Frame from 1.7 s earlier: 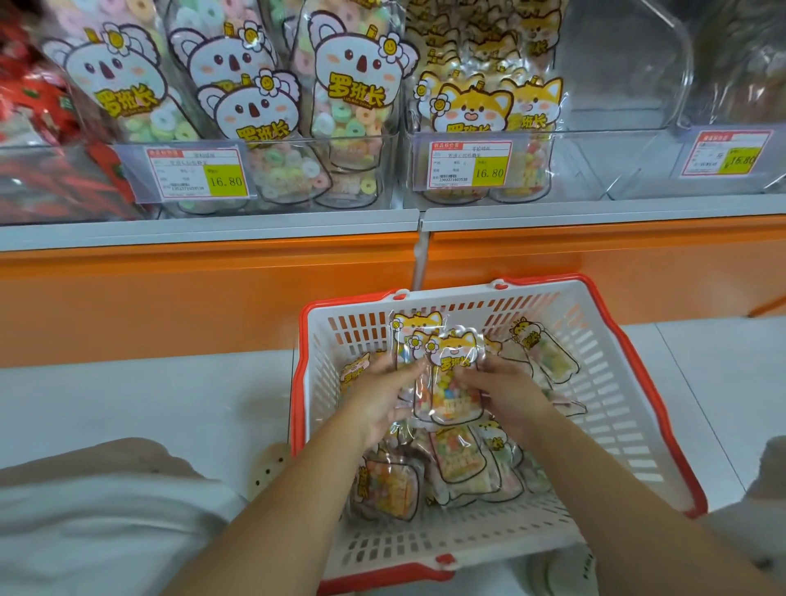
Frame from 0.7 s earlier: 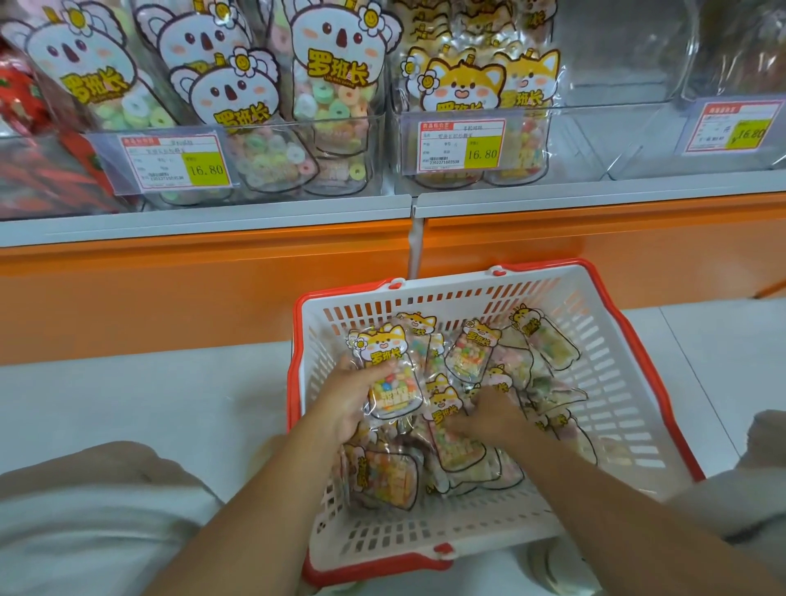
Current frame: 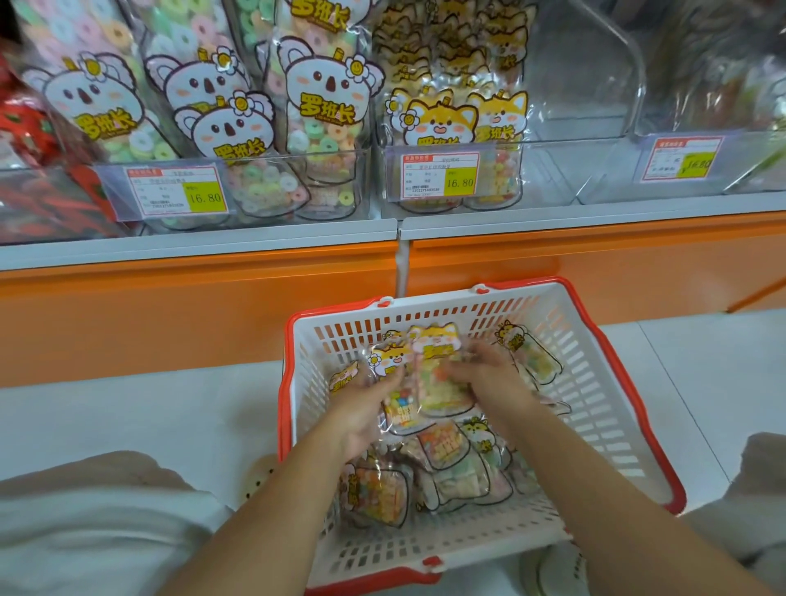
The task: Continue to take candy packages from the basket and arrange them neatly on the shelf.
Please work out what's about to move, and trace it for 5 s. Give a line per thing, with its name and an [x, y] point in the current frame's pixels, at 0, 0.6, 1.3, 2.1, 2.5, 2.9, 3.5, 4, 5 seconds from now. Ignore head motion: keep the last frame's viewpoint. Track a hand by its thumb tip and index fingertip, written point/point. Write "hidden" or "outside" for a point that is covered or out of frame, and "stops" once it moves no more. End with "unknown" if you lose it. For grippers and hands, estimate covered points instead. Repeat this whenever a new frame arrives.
bunch of yellow fox candy packages: [395, 387] [414, 322] [462, 179] [455, 128] [454, 131] [455, 127] [457, 120] [518, 58] [547, 32]
yellow fox candy package: [440, 370] [473, 331] [547, 205] [527, 52] [533, 61] [527, 71] [522, 51] hidden hidden
left hand: [403, 356]/[376, 354] [433, 287]/[440, 287] [523, 203]/[483, 174] [454, 108]/[444, 80] [451, 116]/[449, 85] [454, 110]/[448, 79] [457, 110]/[447, 72] [477, 87]/[478, 79] [530, 79]/[501, 57]
right hand: [437, 367]/[444, 356] [465, 327]/[476, 313] [535, 195]/[517, 188] [527, 43]/[545, 11] [543, 27]/outside [520, 99]/[516, 92] [535, 31]/[523, 34] [543, 6]/outside outside

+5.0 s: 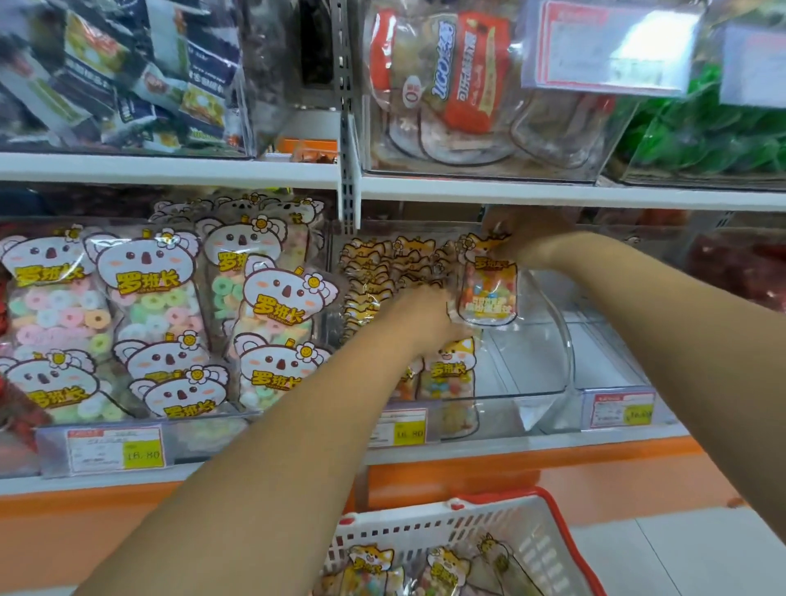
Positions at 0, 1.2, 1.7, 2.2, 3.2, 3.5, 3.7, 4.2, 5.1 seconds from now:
bunch of yellow fox candy packages: [489, 283] [474, 309] [469, 312] [465, 310] [466, 317] stops
left hand: [474, 328]/[451, 299] [445, 329]/[443, 312] [444, 328]/[442, 313] [444, 333]/[440, 316] [456, 334]/[441, 312] [473, 317]/[463, 292] [501, 388]/[510, 367] outside [352, 595]/[349, 563]
right hand: [488, 248]/[480, 229] [484, 330]/[459, 251] [467, 343]/[461, 262] [466, 343]/[464, 253] [472, 328]/[473, 268] [548, 281]/[518, 267] [587, 394]/[556, 390] outside outside

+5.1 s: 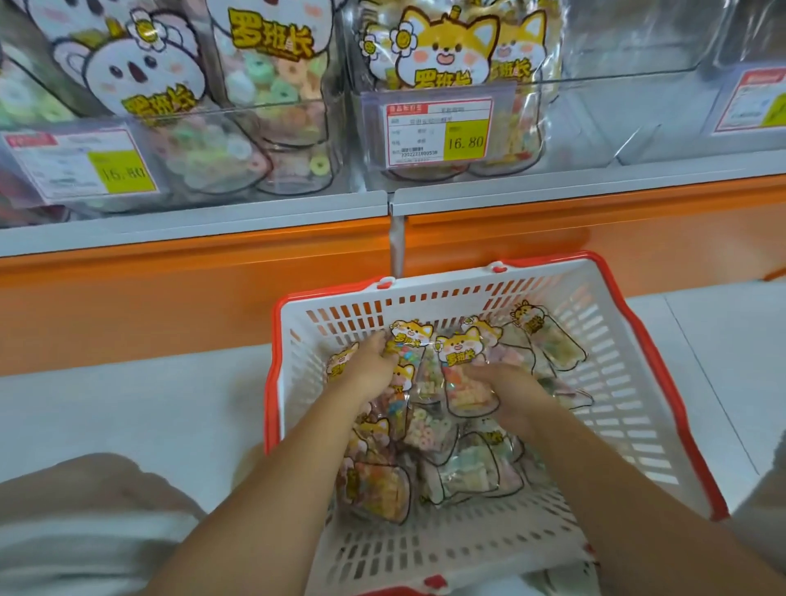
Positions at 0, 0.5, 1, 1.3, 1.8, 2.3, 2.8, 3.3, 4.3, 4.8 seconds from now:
yellow fox candy package: [467, 372] [432, 356] [522, 310] [542, 312] [710, 242] outside outside [590, 49] [609, 41] [611, 16]
yellow fox candy package: [395, 387] [390, 371] [463, 295] [478, 277] [556, 212] hidden hidden hidden hidden hidden
left hand: [394, 350]/[388, 330] [390, 343]/[389, 324] [457, 327]/[452, 309] [523, 335]/[494, 295] [596, 270]/[616, 222] outside [507, 23]/[509, 0] [511, 54]/outside [493, 57]/[497, 5] [490, 59]/[496, 8]
right hand: [449, 366]/[459, 365] [437, 357]/[435, 350] [525, 317]/[524, 318] [532, 306]/[538, 321] [623, 227]/[609, 193] outside [582, 8]/outside [585, 60]/outside [575, 66]/[611, 21] [607, 2]/outside

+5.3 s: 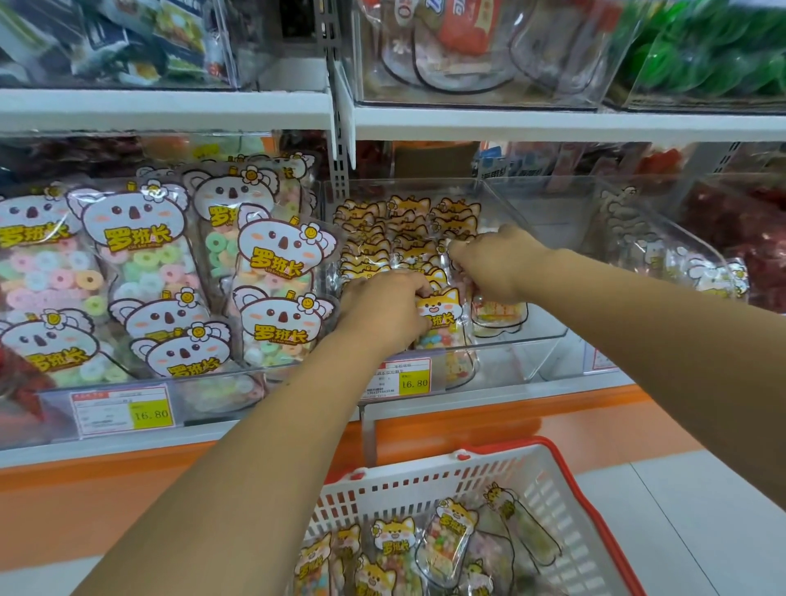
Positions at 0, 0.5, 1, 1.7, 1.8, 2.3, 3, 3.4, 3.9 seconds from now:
yellow fox candy package: [495, 295] [498, 312] [488, 304] [492, 299] [492, 300] [497, 313] [482, 305] [481, 305] [487, 314]
left hand: [429, 313]/[429, 285] [429, 312]/[427, 284] [449, 294]/[437, 276] [435, 257]/[445, 250] [434, 257]/[444, 250] [467, 286]/[442, 261] [454, 320]/[432, 274] [454, 320]/[434, 273] [486, 367]/[489, 327]
right hand: [481, 276]/[463, 256] [497, 321]/[492, 230] [483, 301]/[484, 251] [492, 281]/[478, 253] [491, 284]/[483, 247] [510, 300]/[492, 235] [499, 227]/[496, 250] [491, 236]/[486, 256] [547, 323]/[525, 321]

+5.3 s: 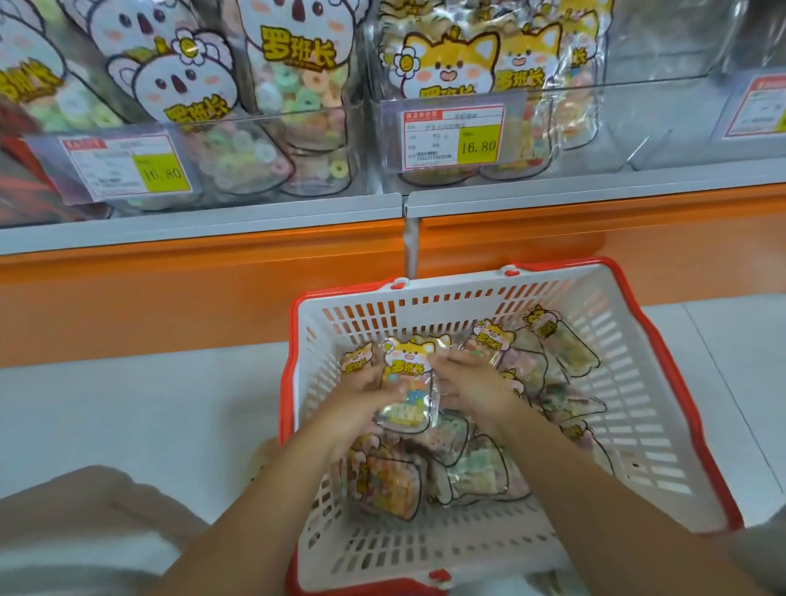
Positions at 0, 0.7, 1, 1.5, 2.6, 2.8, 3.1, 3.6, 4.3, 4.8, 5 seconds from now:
yellow fox candy package: [407, 385] [404, 384] [402, 387] [396, 380] hidden outside [620, 28] [594, 78] [585, 86] [581, 88] [585, 75]
yellow fox candy package: [485, 347] [466, 357] [466, 355] [470, 348] outside outside [599, 44] [579, 82] [569, 83] [566, 81] [573, 66]
left hand: [415, 378]/[396, 360] [395, 380]/[395, 375] [396, 376]/[377, 365] [390, 367]/[383, 368] [699, 16]/outside outside [520, 73]/[521, 24] [498, 69]/[488, 39] [495, 73]/[488, 30] [496, 75]/[489, 21] [518, 60]/outside
right hand: [438, 353]/[434, 363] [452, 369]/[480, 342] [441, 364]/[496, 333] [483, 340]/[489, 347] outside outside [603, 41]/outside [574, 108]/[582, 7] [570, 106]/[583, 4] [574, 90]/[583, 4] [568, 96]/outside

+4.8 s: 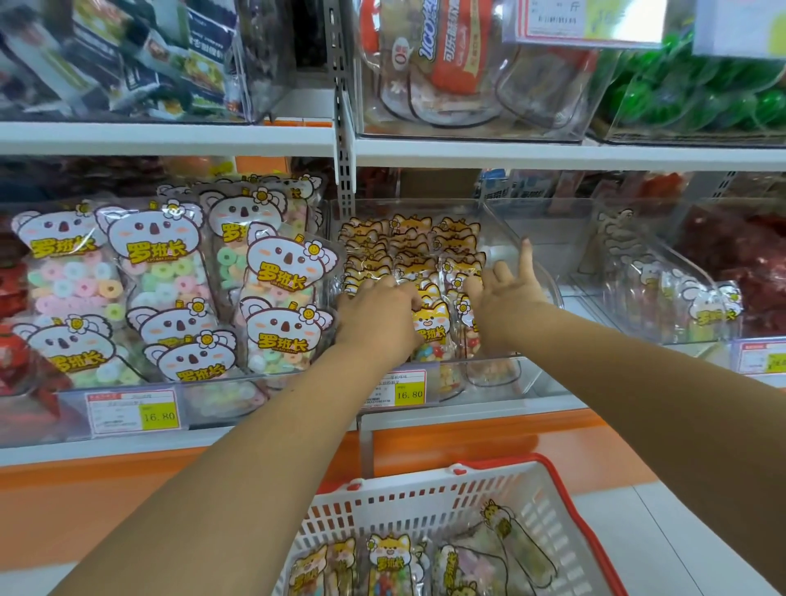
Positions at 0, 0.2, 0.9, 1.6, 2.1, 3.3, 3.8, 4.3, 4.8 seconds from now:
yellow fox candy package: outside outside outside outside outside [444, 517] [483, 278] [452, 328] [488, 345]
left hand: [424, 331]/[418, 297] [437, 327]/[428, 280] outside/[354, 580] outside/[326, 585] outside [437, 535]/[439, 491] [400, 314]/[408, 250] [412, 318]/[421, 270] [420, 316]/[423, 282]
right hand: [483, 336]/[480, 284] [478, 343]/[473, 265] [414, 575]/[407, 551] outside outside/[428, 588] [438, 549]/[429, 500] [473, 301]/[476, 270] [460, 333]/[465, 308] [508, 317]/[500, 272]

